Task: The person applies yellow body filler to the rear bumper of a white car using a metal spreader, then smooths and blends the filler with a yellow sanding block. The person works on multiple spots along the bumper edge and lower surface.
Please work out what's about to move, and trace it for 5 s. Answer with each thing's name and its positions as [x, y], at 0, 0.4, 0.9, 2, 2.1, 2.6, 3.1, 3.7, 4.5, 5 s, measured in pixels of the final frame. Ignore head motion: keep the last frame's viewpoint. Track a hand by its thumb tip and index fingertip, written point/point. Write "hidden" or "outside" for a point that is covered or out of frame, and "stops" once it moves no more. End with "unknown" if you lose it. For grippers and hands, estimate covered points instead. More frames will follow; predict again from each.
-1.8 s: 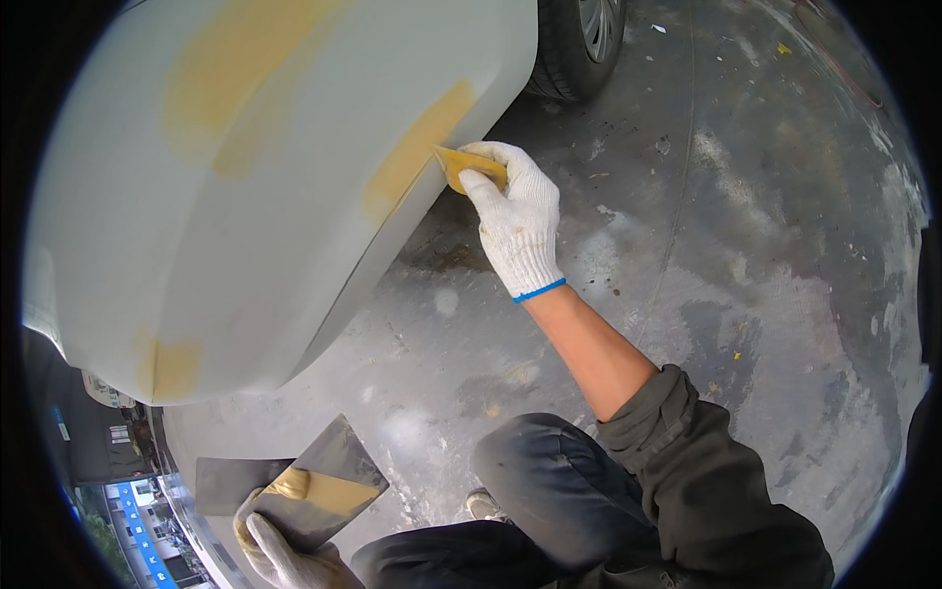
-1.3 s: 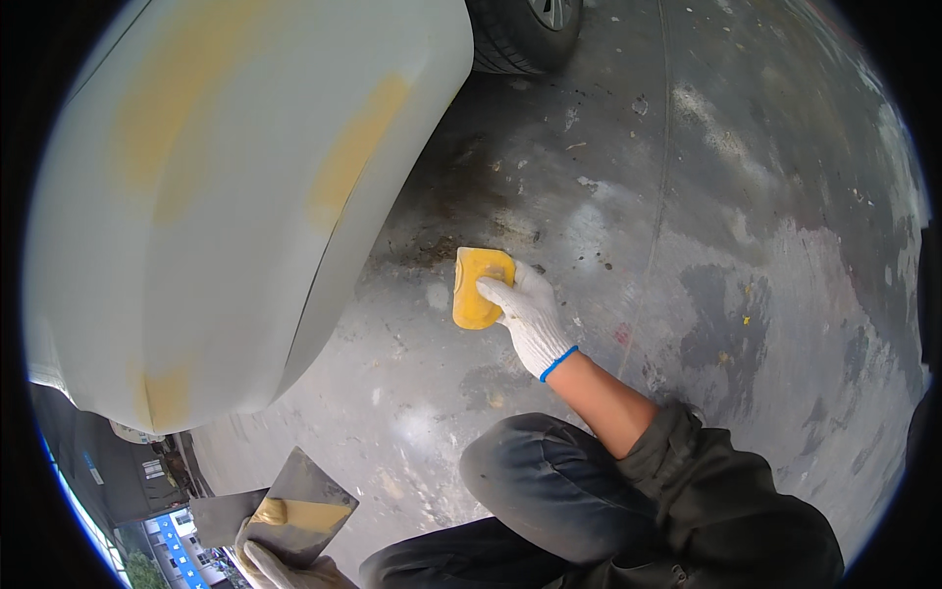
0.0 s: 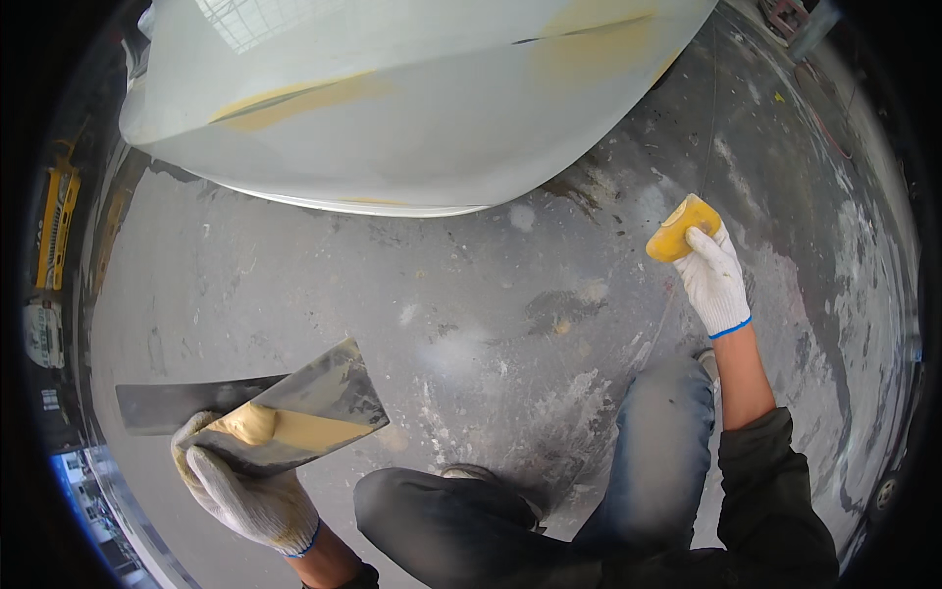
yellow plastic spreader: [683, 230] [513, 262] [448, 236] [454, 254] [474, 271] [496, 310] [537, 288] [659, 169] [447, 310] [319, 298]
pair of metal putty blades with filler: [274, 412] [226, 395] [173, 370] [240, 379] [242, 377] [256, 375] [255, 368] [264, 351] [234, 347] [215, 346]
left hand: [183, 449]/[190, 412] [155, 412]/[162, 383] [128, 392]/[120, 365] [178, 402]/[186, 378] [180, 398]/[189, 375] [197, 388]/[205, 367] [198, 382]/[210, 362] [211, 364]/[220, 347] [200, 361]/[210, 346] [198, 363]/[205, 351]
right hand: [695, 233]/[691, 207] [509, 271]/[522, 252] [445, 236]/[471, 226] [451, 261]/[470, 246] [476, 275]/[493, 263] [500, 313]/[514, 297] [545, 291]/[558, 270] [671, 175]/[686, 129] [449, 317]/[465, 275] [317, 305]/[325, 274]

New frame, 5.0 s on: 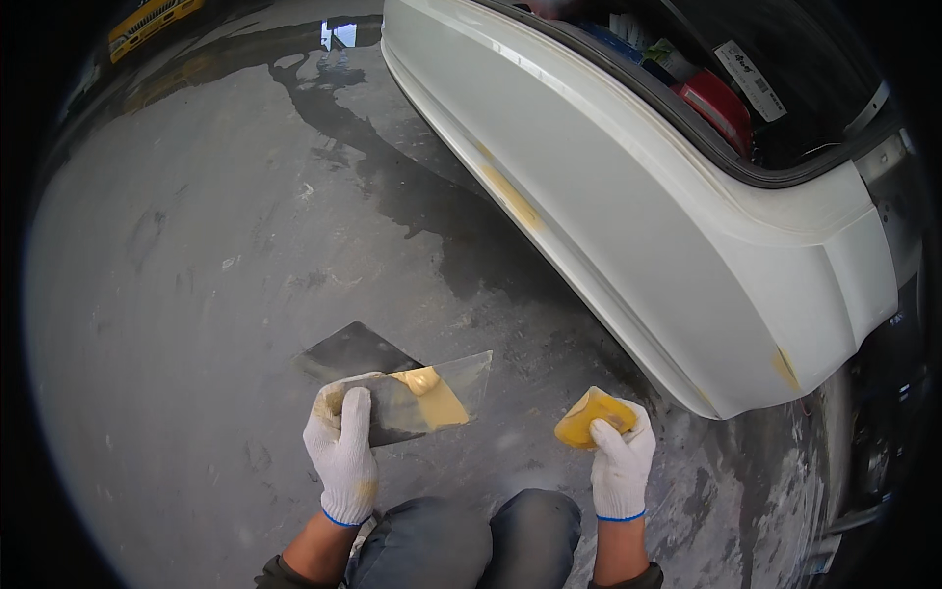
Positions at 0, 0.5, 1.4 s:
yellow plastic spreader: [593, 418] [410, 326] [371, 191]
pair of metal putty blades with filler: [405, 390] [329, 298] [232, 97]
left hand: [355, 392]/[364, 380] [301, 300]/[308, 289] [201, 61]/[206, 75]
right hand: [599, 425]/[609, 403] [413, 368]/[389, 338] [378, 187]/[388, 190]

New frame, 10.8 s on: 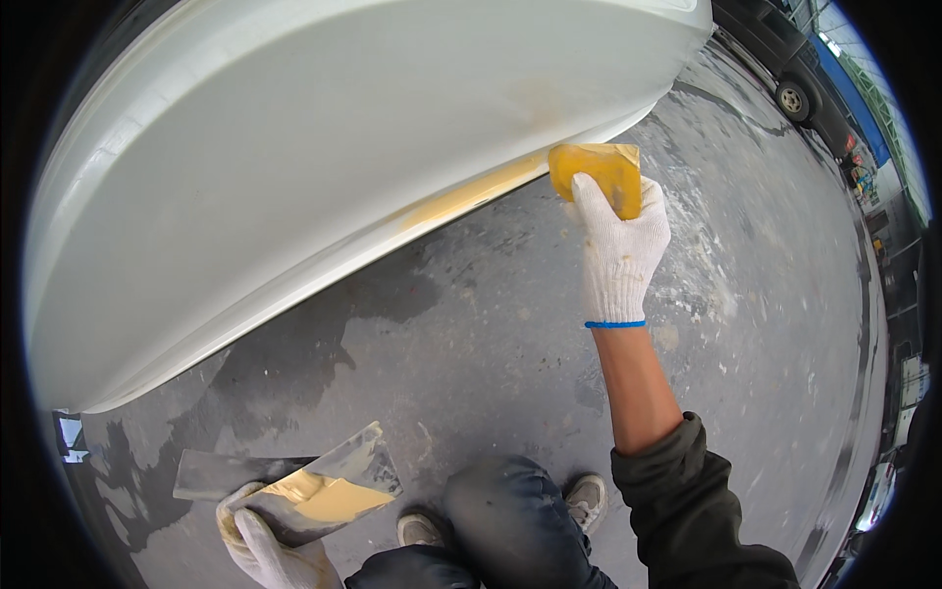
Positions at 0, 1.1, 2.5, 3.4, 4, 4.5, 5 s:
yellow plastic spreader: [596, 177] [553, 203] [589, 177] [517, 332] [556, 326] [545, 349] [512, 427]
pair of metal putty blades with filler: [303, 486] [290, 478] [293, 478] [291, 478] [387, 416] [383, 442] [362, 442]
left hand: [237, 519]/[249, 490] [225, 501]/[244, 483] [245, 498]/[257, 477] [245, 498]/[255, 476] [316, 409]/[328, 396] [313, 437]/[330, 422] [278, 438]/[294, 419]
right hand: [583, 176]/[604, 174] [526, 210]/[539, 180] [580, 188]/[591, 172] [509, 334]/[511, 315] [564, 339]/[554, 296] [551, 362]/[534, 320] [512, 437]/[495, 402]

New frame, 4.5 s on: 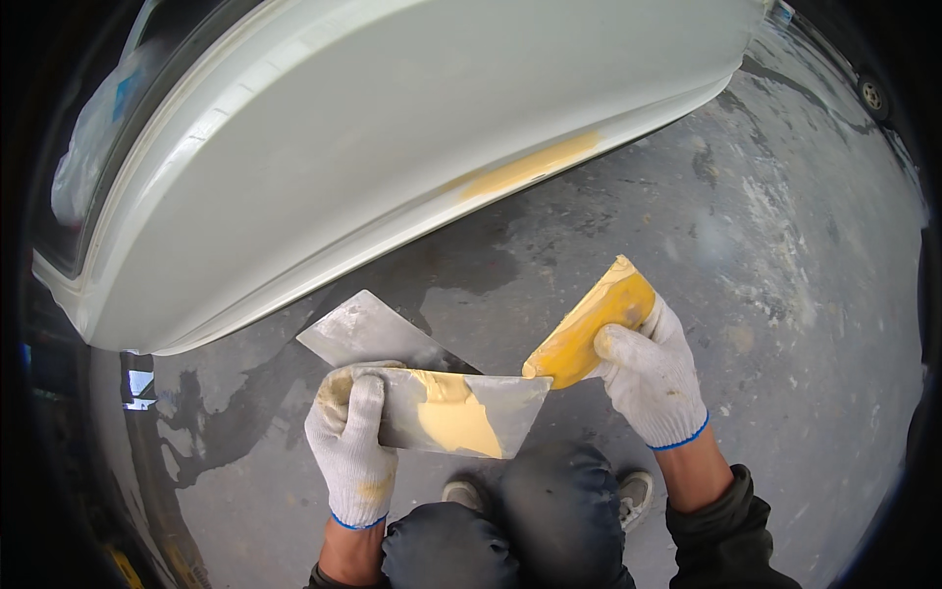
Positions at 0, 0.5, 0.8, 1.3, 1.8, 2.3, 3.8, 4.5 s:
yellow plastic spreader: [593, 324] [552, 397] [562, 374] [648, 180] [537, 205] [590, 259] [653, 169] [536, 230]
pair of metal putty blades with filler: [430, 395] [409, 391] [372, 385] [351, 423] [342, 420] [329, 426] [334, 421] [319, 419]
left hand: [365, 381]/[385, 370] [332, 376]/[351, 363] [294, 388]/[310, 371] [284, 430]/[296, 410] [280, 421]/[293, 407] [273, 431]/[282, 413] [279, 423]/[287, 406] [268, 422]/[275, 403]
right hand: [595, 336]/[587, 294] [550, 407]/[541, 371] [561, 380]/[551, 350] [653, 190]/[650, 159] [545, 217]/[532, 184] [585, 255]/[596, 233] [648, 159]/[655, 152] [518, 219]/[533, 202]

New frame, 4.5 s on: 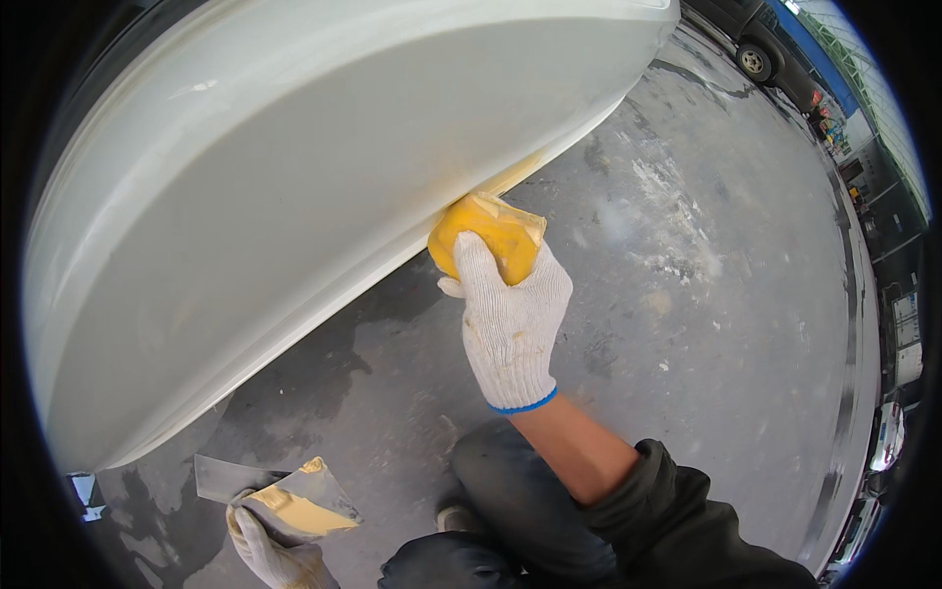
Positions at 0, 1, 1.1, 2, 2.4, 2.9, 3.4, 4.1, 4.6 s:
yellow plastic spreader: [486, 239] [552, 229] [554, 201] [521, 172] [393, 231] [497, 281] [398, 250] [417, 227] [476, 220]
pair of metal putty blades with filler: [284, 496] [287, 530] [288, 529] [286, 533] [290, 531] [302, 524] [299, 532] [278, 538] [267, 546]
left hand: [235, 515]/[232, 491] [231, 554]/[225, 521] [232, 552]/[232, 521] [233, 554]/[233, 521] [235, 552]/[234, 516] [241, 553]/[232, 519] [242, 560]/[232, 525] [232, 562]/[222, 528] [227, 574]/[217, 545]
right hand: [470, 229]/[475, 211] [564, 224]/[561, 209] [566, 198]/[565, 183] [523, 154]/[519, 144] [399, 225]/[403, 222] [489, 263]/[486, 253] [384, 231]/[410, 225] [419, 208]/[436, 206] [477, 204]/[493, 199]

